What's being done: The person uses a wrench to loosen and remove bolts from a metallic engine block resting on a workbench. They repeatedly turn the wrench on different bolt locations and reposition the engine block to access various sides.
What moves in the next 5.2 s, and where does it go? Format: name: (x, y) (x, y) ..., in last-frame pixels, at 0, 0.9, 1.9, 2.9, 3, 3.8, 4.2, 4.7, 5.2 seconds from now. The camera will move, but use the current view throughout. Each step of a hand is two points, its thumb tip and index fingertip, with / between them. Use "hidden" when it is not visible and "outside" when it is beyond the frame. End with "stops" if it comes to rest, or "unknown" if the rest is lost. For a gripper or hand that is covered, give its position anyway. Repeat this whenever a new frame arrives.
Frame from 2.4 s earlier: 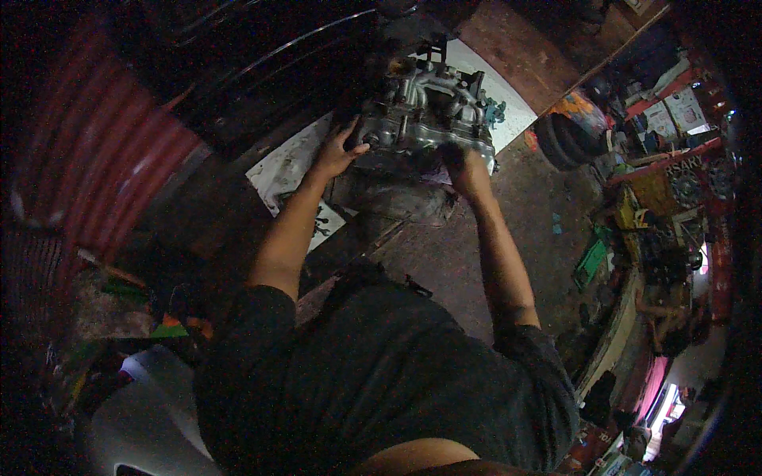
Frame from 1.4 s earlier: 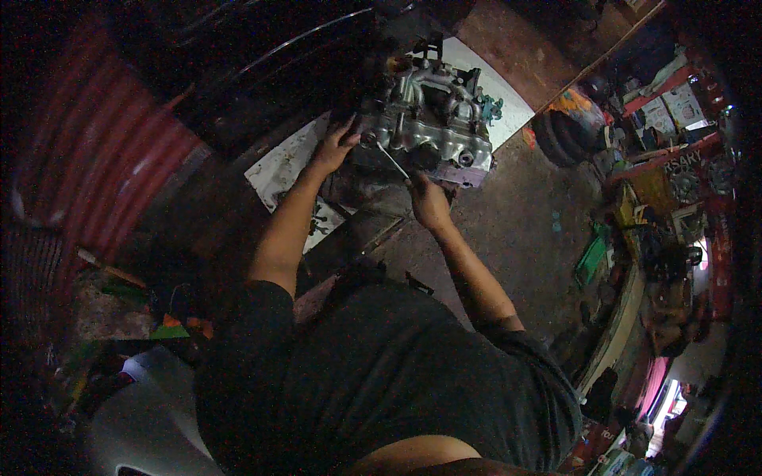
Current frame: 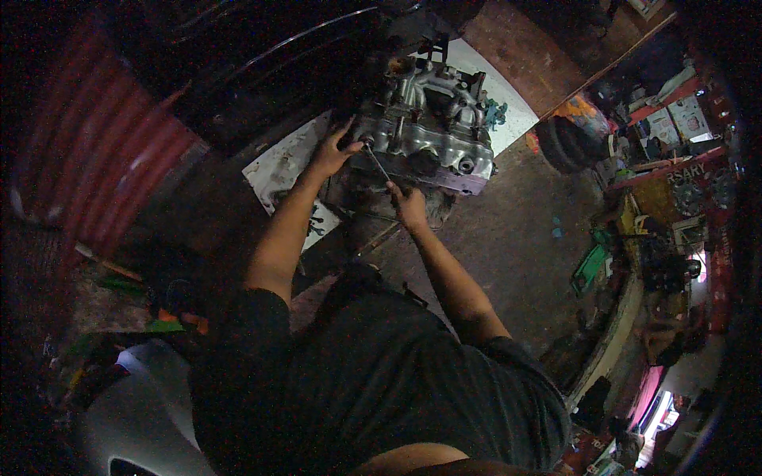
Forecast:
metal wrench: (379, 165) (401, 148) (374, 166) (406, 140) (404, 138) (407, 140) (395, 149) (391, 174) (378, 168)
right hand: (389, 185)/(393, 194) (425, 166)/(431, 163) (378, 187)/(380, 188) (441, 139)/(443, 129) (439, 132)/(442, 122) (443, 138)/(436, 136) (421, 172)/(427, 170) (400, 193)/(401, 191) (380, 188)/(380, 191)

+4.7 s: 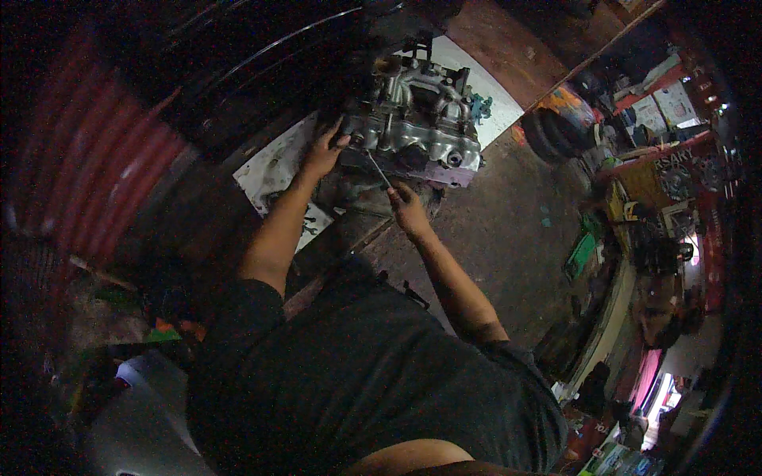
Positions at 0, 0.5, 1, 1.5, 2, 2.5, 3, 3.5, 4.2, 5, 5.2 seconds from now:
metal wrench: (380, 171) (367, 166) (374, 166) (377, 170) (367, 170) (397, 157) (374, 136) (385, 154) (372, 173) stops
left hand: (349, 138)/(341, 115) (356, 147)/(344, 115) (360, 151)/(347, 117) (365, 153)/(350, 119) (358, 152)/(343, 120) (353, 149)/(336, 119) (353, 149)/(337, 118) (352, 140)/(344, 119) (357, 152)/(343, 122) (361, 151)/(339, 120) (362, 148)/(340, 118)
right hand: (390, 190)/(390, 188) (370, 185)/(370, 188) (378, 182)/(381, 181) (377, 188)/(379, 190) (374, 188)/(378, 193) (423, 169)/(418, 163) (402, 132)/(403, 131) (409, 172)/(402, 164) (378, 192)/(379, 195) (381, 184)/(387, 189) (374, 186)/(378, 193)

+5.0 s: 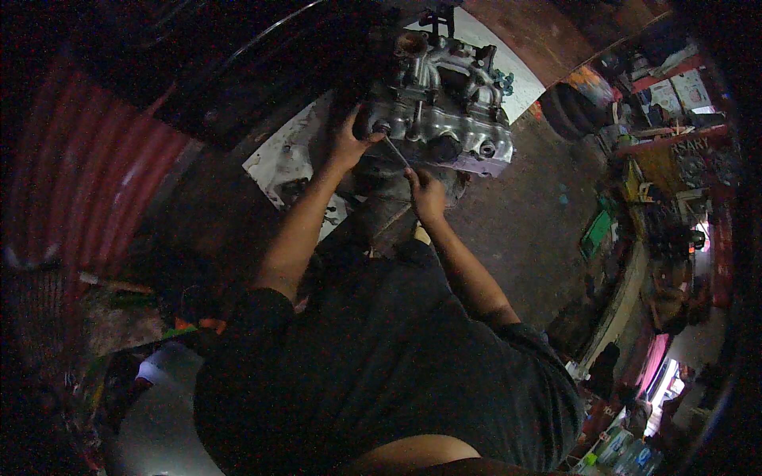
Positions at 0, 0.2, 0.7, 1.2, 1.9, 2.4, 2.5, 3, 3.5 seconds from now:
metal wrench: (398, 154) (393, 153) (410, 152) (408, 112) (406, 147) (391, 153) (393, 153) (396, 152) (403, 152)
right hand: (408, 171)/(413, 175) (399, 172)/(403, 178) (439, 175)/(440, 171) (434, 98)/(436, 93) (410, 164)/(407, 172) (395, 172)/(391, 181) (394, 172)/(391, 182) (399, 169)/(396, 180) (418, 170)/(420, 175)

